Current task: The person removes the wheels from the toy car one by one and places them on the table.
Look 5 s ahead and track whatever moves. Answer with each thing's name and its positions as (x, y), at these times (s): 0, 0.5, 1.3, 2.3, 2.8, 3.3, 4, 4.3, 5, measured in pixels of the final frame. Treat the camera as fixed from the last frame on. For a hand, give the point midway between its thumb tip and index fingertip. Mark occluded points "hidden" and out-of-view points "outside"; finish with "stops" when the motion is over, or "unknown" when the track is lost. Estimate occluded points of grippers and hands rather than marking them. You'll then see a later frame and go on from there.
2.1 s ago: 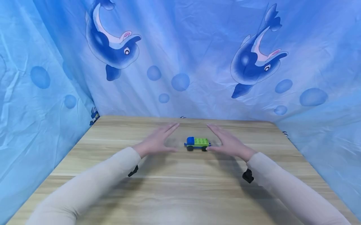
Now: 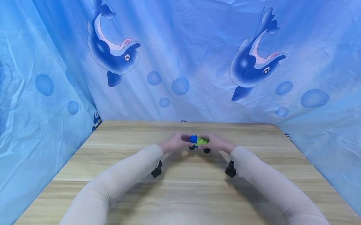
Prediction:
black toy wheel: (192, 148) (192, 141) (190, 135) (189, 138) (190, 140) (180, 136) (171, 145) stops
black toy wheel: (207, 151) (204, 152) (200, 151) (196, 155) (195, 157) (200, 150) stops
left hand: (191, 141) (191, 136) (183, 137) (185, 142) (186, 143) (177, 140) (166, 149) (166, 149) (167, 145)

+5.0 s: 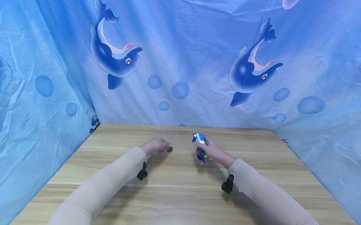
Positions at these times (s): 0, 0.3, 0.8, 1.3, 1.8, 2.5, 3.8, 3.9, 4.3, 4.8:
black toy wheel: (201, 153) (201, 152) (200, 152) (198, 152) (198, 151) (198, 151) (170, 142) (167, 142) (160, 146) (156, 148)
left hand: (166, 148) (179, 153) (197, 155) (195, 155) (195, 153) (195, 155) (165, 143) (162, 143) (156, 146) (151, 148)

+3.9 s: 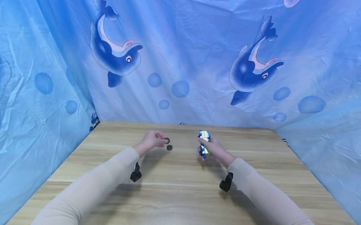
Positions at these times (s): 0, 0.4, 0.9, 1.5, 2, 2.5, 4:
green and blue toy car: (204, 143) (202, 144) (202, 145) (202, 144) (200, 139) (191, 143) (191, 134)
black toy wheel: (167, 141) (160, 144) (156, 147) stops
left hand: (162, 141) (156, 144) (151, 146) (150, 142) (162, 132) (181, 131) (179, 132)
right hand: (196, 140) (194, 142) (193, 143) (193, 142) (191, 137) (182, 143) (194, 133)

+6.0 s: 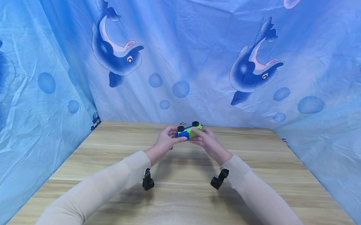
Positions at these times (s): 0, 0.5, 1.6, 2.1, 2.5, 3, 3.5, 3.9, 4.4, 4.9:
green and blue toy car: (190, 132) (190, 134) (196, 144) (196, 151) (196, 151) (195, 151) (195, 148) stops
black toy wheel: (195, 124) (196, 125) (189, 136) (188, 142) (189, 143) (188, 143) (189, 139) (184, 135) (174, 133) (162, 135)
black toy wheel: (180, 129) (181, 132) (199, 151) (197, 156) (198, 158) (195, 158) (194, 154) (195, 153) (197, 152) (198, 153)
left hand: (179, 134) (181, 139) (182, 138) (185, 145) (185, 146) (184, 146) (184, 141) (181, 138) (170, 134) (158, 135)
right hand: (191, 128) (191, 130) (189, 137) (186, 144) (186, 146) (185, 146) (186, 141) (188, 140) stops

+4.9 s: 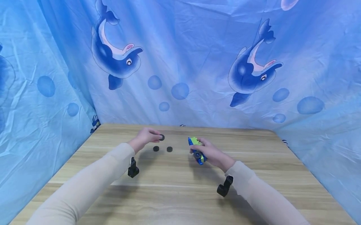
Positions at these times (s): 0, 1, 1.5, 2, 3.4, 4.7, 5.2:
green and blue toy car: (197, 150) (196, 149) (199, 147) (200, 146) (196, 143) (203, 143) (203, 144)
black toy wheel: (162, 137) (145, 147) stops
black toy wheel: (197, 155) (197, 154) (199, 152) (200, 151) (195, 150) (192, 147) (188, 142)
left hand: (157, 137) (140, 146) (138, 149) (143, 146) (193, 155) (189, 151) (184, 143)
right hand: (190, 143) (190, 142) (193, 141) (192, 141) (189, 138) (197, 136) (196, 136)

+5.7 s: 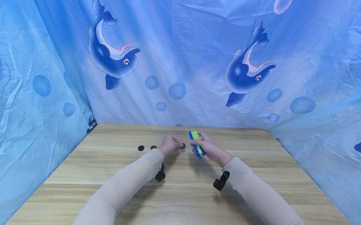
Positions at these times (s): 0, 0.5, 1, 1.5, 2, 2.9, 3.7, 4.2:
green and blue toy car: (197, 144) (198, 145) (197, 146) (197, 147) (194, 151) (189, 130) (202, 126) (205, 135)
left hand: (179, 146) (179, 148) (175, 144) (184, 137) (189, 139) (178, 127) (191, 125) (195, 134)
right hand: (191, 137) (191, 138) (190, 140) (187, 143) (184, 147) (197, 132) (209, 126) (212, 135)

